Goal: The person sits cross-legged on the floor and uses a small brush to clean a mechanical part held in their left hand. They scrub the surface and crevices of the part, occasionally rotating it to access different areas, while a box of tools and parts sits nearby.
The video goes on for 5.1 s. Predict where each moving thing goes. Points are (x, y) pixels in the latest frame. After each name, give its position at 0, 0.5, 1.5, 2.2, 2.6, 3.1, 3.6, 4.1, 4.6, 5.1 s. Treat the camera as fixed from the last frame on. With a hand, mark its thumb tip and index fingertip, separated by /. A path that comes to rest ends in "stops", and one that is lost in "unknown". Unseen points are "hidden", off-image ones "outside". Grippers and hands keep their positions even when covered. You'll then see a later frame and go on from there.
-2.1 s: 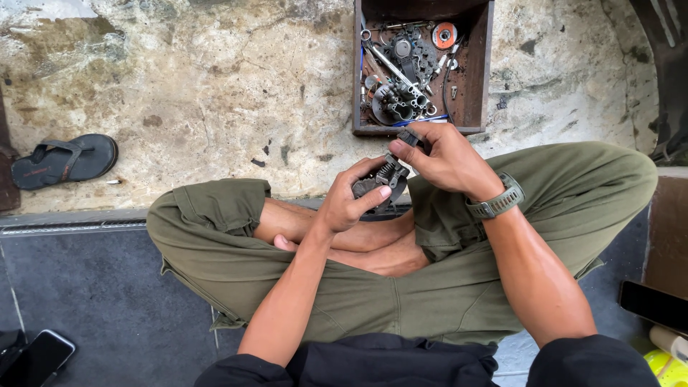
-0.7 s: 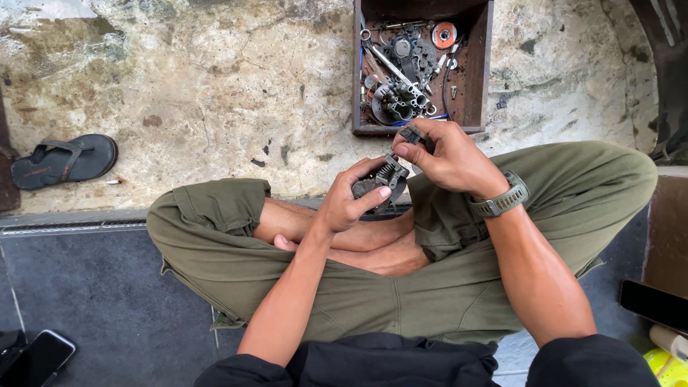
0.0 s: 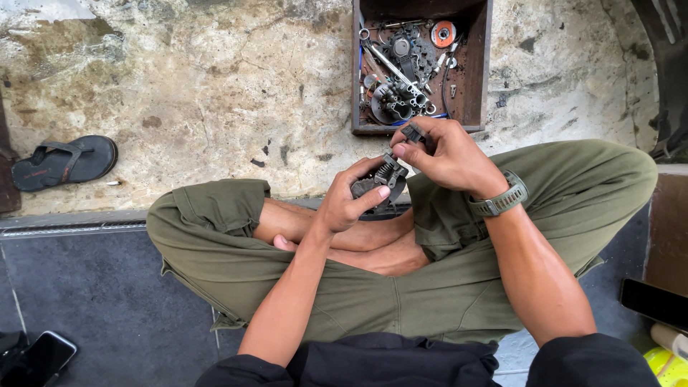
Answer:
metal mechanical part with spring: (382, 183) (383, 184) (382, 183) (382, 184) (382, 183) (382, 183) (382, 183) (382, 183) (370, 171) (304, 149)
small brush with blue handle: (413, 132) (410, 134) (408, 135) (410, 133) (409, 134) (413, 133) (412, 132) (415, 130) (452, 100) (391, 122)
left hand: (391, 191)/(393, 160) (391, 193)/(393, 161) (391, 192)/(394, 161) (390, 193)/(395, 162) (389, 191)/(394, 161) (391, 192)/(395, 161) (391, 193)/(395, 163) (390, 190)/(395, 160) (378, 176)/(374, 135) (295, 145)/(299, 134)
right hand: (394, 149)/(396, 149) (394, 145)/(400, 150) (396, 144)/(407, 156) (397, 144)/(408, 158) (395, 142)/(410, 157) (394, 147)/(396, 147) (395, 147)/(397, 149) (394, 147)/(395, 148) (425, 120)/(420, 109) (386, 138)/(388, 142)

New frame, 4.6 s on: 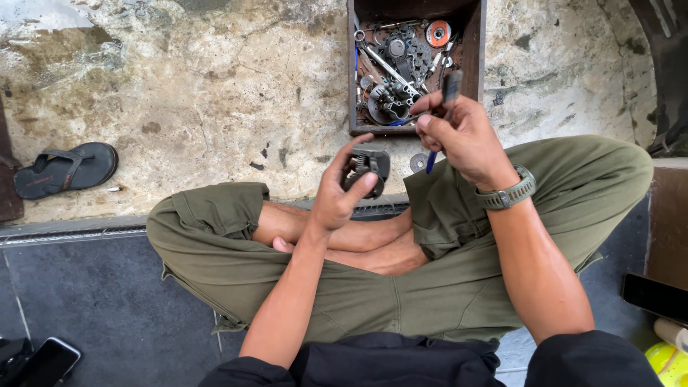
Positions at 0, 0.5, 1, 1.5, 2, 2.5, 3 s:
metal mechanical part with spring: (367, 172) (301, 151) (297, 151) (302, 155) (333, 157) (343, 152) (341, 156)
small brush with blue handle: (446, 99) (386, 123) (355, 155) (351, 144) (383, 97) (363, 133) (351, 151)
left hand: (374, 177)/(370, 136) (291, 148)/(296, 136) (287, 146)/(289, 142) (293, 147)/(296, 139) (310, 147)/(324, 134) (327, 139)/(330, 129) (318, 139)/(331, 132)
right hand: (420, 120)/(415, 109) (381, 139)/(384, 142) (373, 157)/(379, 162) (363, 152)/(362, 145) (406, 118)/(401, 111) (382, 140)/(381, 136) (367, 153)/(374, 147)

